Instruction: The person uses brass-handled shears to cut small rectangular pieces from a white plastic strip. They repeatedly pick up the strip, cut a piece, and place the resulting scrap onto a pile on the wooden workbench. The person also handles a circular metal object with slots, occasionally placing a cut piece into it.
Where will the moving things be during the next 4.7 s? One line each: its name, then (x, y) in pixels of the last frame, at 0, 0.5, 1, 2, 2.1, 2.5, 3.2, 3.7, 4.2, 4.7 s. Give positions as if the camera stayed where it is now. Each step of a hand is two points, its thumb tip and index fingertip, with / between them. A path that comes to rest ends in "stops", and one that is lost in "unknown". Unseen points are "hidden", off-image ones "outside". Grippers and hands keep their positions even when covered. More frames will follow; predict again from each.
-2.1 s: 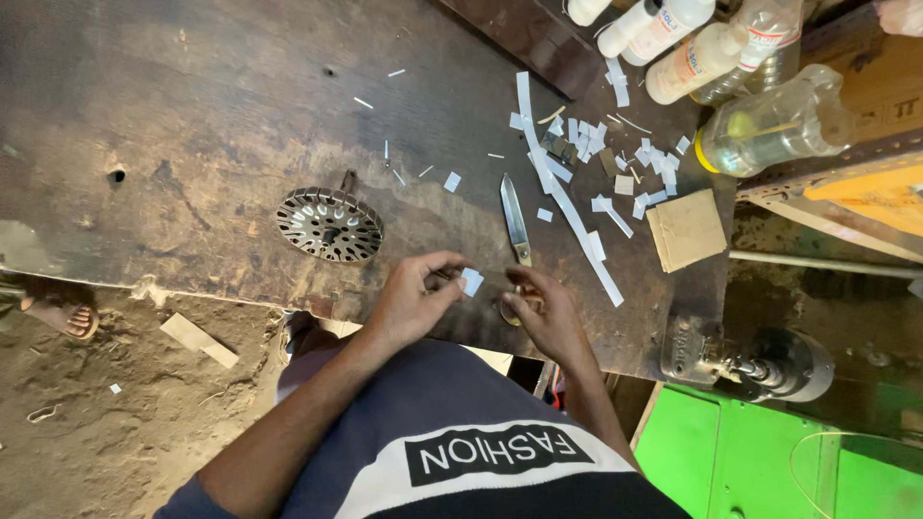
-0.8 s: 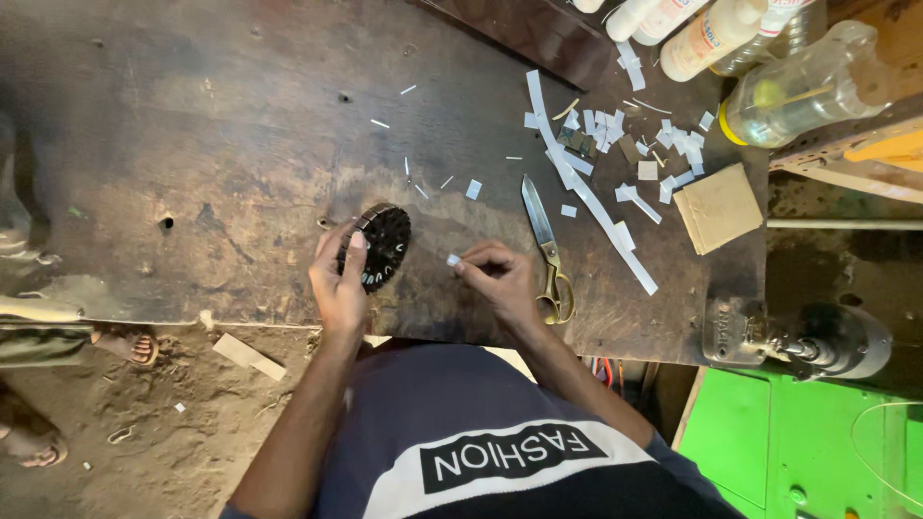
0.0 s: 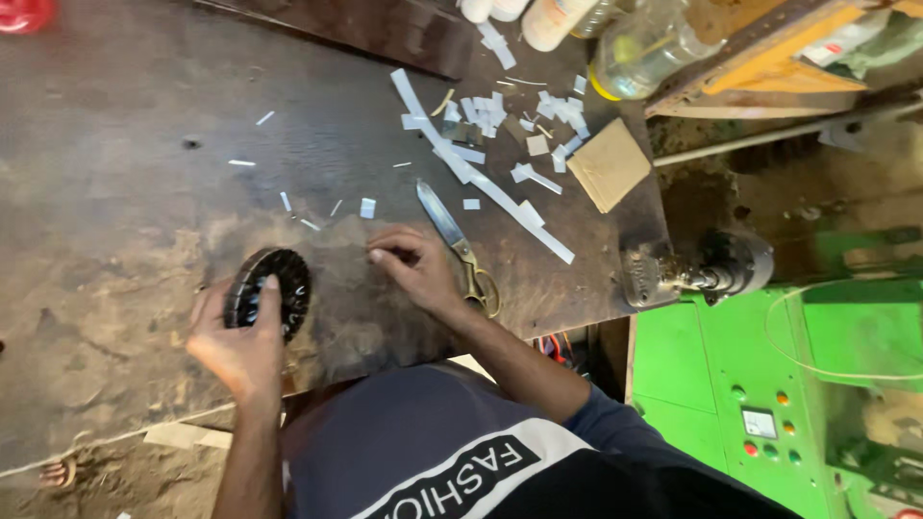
round slotted metal stator: (271, 296) (260, 290) (258, 294) (263, 287) (267, 287) (277, 289) (256, 308) stops
small white plastic piece: hidden hidden hidden hidden hidden (273, 247) (147, 291) (340, 325) (408, 310) (369, 309)
small white plastic piece: hidden hidden hidden hidden hidden hidden hidden (444, 250) (417, 308) (373, 308)
left hand: (270, 282)/(249, 283) (254, 288)/(239, 282) (252, 291)/(240, 287) (236, 276)/(230, 268) (246, 272)/(243, 261) (264, 268)/(267, 251) (164, 296)/(153, 293) (342, 332)/(338, 316) (403, 313)/(401, 297) (366, 318)/(355, 300)
right hand: (376, 255)/(371, 249) (525, 203)/(524, 200) (493, 121)/(499, 107) (523, 144)/(525, 139) (518, 126)/(522, 119) (504, 117)/(502, 101) (492, 108)/(491, 96) (448, 242)/(451, 232) (425, 300)/(428, 290) (401, 322)/(398, 288)

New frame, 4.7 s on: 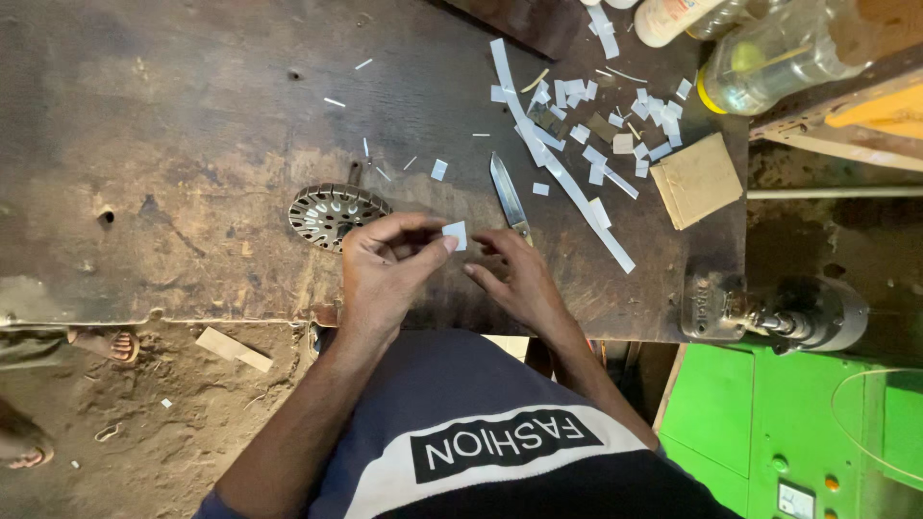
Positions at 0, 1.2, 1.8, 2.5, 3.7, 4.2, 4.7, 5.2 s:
brass-handled shears: (519, 228) (505, 275) (494, 279) (533, 244) (544, 236) stops
small white plastic piece: (453, 236) (456, 190) (451, 192) (444, 273) (339, 178) (323, 194) stops
small white plastic piece: (457, 236) (462, 190) (455, 192) (447, 274) (422, 228) (342, 206) hidden hidden
left hand: (448, 245)/(443, 225) (451, 202)/(443, 183) (446, 202)/(437, 186) (441, 279)/(438, 261) (343, 188)/(352, 184) (324, 198)/(325, 198) (341, 205)/(326, 197) (344, 203)/(329, 196)
right hand: (470, 268)/(475, 236) (535, 334)/(515, 330) (510, 344)/(503, 336) (526, 294)/(536, 292) (429, 237)/(427, 234) (345, 212)/(348, 210) (515, 232)/(521, 204) (507, 179)/(532, 140)

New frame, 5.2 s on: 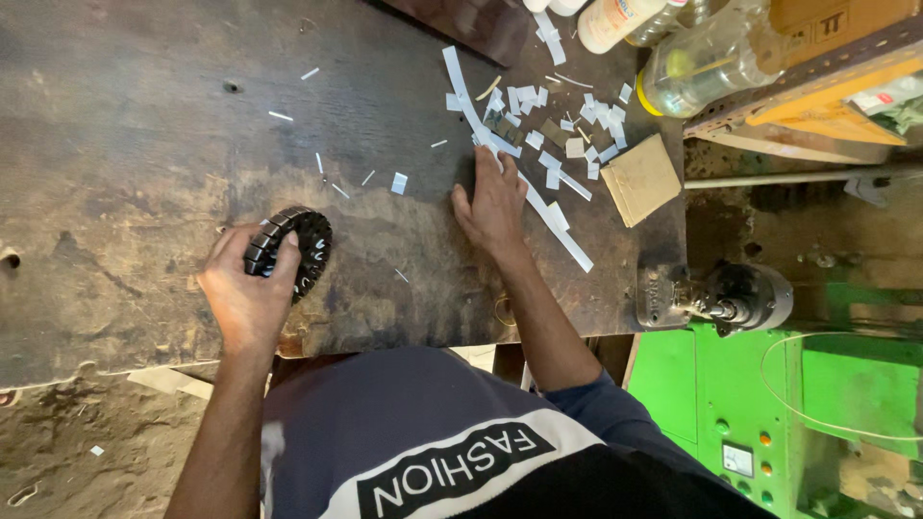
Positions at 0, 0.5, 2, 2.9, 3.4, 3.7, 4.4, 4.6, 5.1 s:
round slotted metal stator: (290, 252) (277, 259) (149, 414) (219, 378) (365, 269) (363, 267) (346, 268) stops
small white plastic piece: (255, 226) (251, 224) (70, 408) (154, 361) (366, 227) (379, 225) (334, 212) (316, 213) (348, 219)
white plastic strip with crease: (467, 108) (436, 102) stops
left hand: (287, 236)/(270, 229) (289, 242)/(264, 231) (102, 434)/(94, 408) (177, 379)/(170, 357) (369, 245)/(368, 226) (374, 246)/(378, 231) (350, 247)/(344, 217) (330, 237)/(327, 218) (349, 223)/(344, 205)
right hand: (458, 192)/(481, 151) (395, 195)/(412, 146) (314, 176)/(358, 123) (373, 254)/(378, 200) (539, 162)/(540, 154) (539, 146)/(537, 126) (555, 143)/(554, 122) (557, 134)/(553, 117) (579, 152)/(583, 129)

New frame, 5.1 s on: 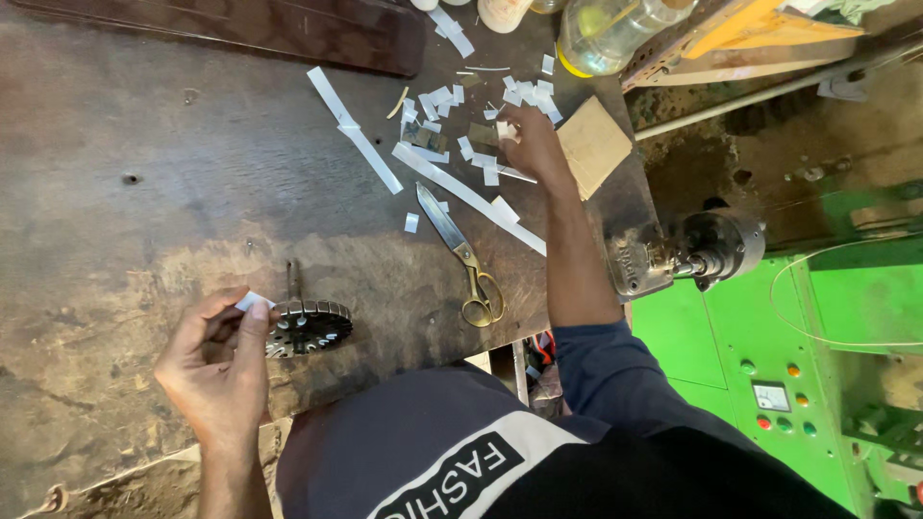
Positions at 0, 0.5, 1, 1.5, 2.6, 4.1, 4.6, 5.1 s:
small white plastic piece: (254, 303) (244, 323) (244, 327) (207, 357) (216, 357) (378, 330) (367, 326) (365, 326)
small white plastic piece: hidden hidden hidden hidden (448, 134) (384, 329) (372, 325) (369, 325)
left hand: (256, 306)/(245, 290) (252, 324)/(239, 310) (253, 332)/(239, 318) (214, 359)/(200, 345) (223, 359)/(210, 346) (375, 334)/(373, 314) (364, 333)/(360, 312) (362, 332)/(357, 313)
right hand: (503, 141)/(500, 118) (490, 180)/(487, 168) (454, 113)/(460, 105) (450, 126)/(457, 83) (449, 132)/(444, 128) (394, 317)/(371, 261) (408, 292)/(395, 244) (403, 298)/(389, 259)

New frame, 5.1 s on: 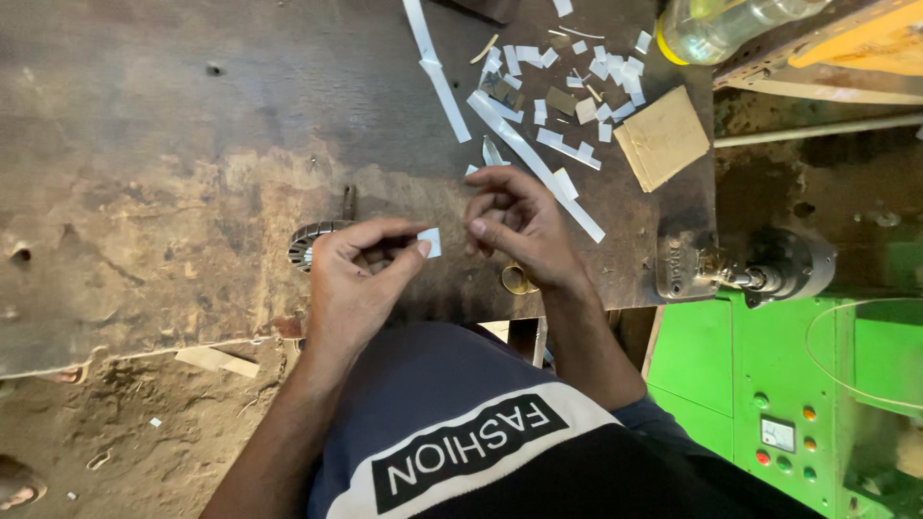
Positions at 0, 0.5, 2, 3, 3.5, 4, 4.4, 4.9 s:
small white plastic piece: (428, 242) (434, 234) (327, 222) (331, 223) (307, 229) (319, 235) (302, 232) (354, 215)
small white plastic piece: (433, 242) (453, 234) hidden hidden hidden hidden hidden hidden
long white plastic strip: (539, 166) (539, 166) (596, 160) stops
short wide white plastic strip: outside outside outside outside outside outside (577, 17) (441, 81)
left hand: (425, 247)/(424, 228) (435, 239)/(430, 225) (327, 224)/(316, 212) (332, 223)/(320, 208) (313, 233)/(302, 221) (318, 236)/(308, 220) (306, 238)/(297, 227) (356, 218)/(346, 203)
right hand: (471, 223)/(465, 182) (467, 231)/(463, 214) (591, 136)/(596, 130) (525, 83)/(528, 70) (494, 85)/(502, 70) outside (577, 53)/(574, 34) (442, 98)/(446, 84)

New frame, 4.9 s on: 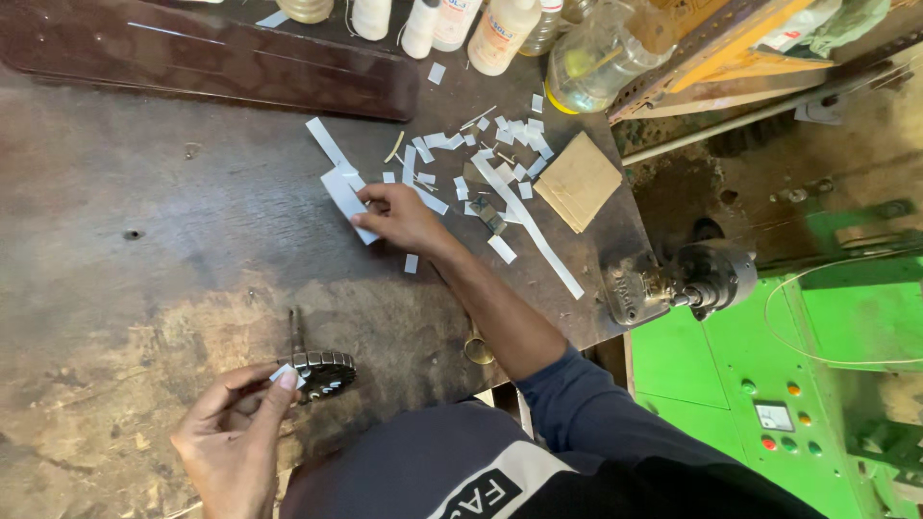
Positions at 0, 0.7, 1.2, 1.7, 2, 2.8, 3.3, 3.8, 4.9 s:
small white plastic piece: (286, 375) (235, 401) (267, 403) (298, 464) (343, 444) hidden hidden (382, 431) (373, 422)
small white plastic piece: hidden hidden hidden (433, 218) (395, 393) (423, 418) (419, 417) (435, 413) (422, 389)
short wide white plastic strip: (350, 206) (315, 231) stops
left hand: (287, 378)/(275, 365) (238, 401)/(228, 396) (269, 407)/(256, 393) (296, 445)/(291, 438) (373, 430)/(373, 423) (417, 433)/(414, 427) (414, 430)/(406, 416) (422, 423)/(411, 412) (393, 410)/(401, 404)
right hand: (356, 220)/(358, 205) (455, 154)/(456, 139) (462, 153)/(454, 149) (432, 208)/(432, 206) (401, 393)/(400, 379) (433, 415)/(431, 410) (424, 413)/(426, 410) (446, 400)/(447, 395) (424, 389)/(421, 373)

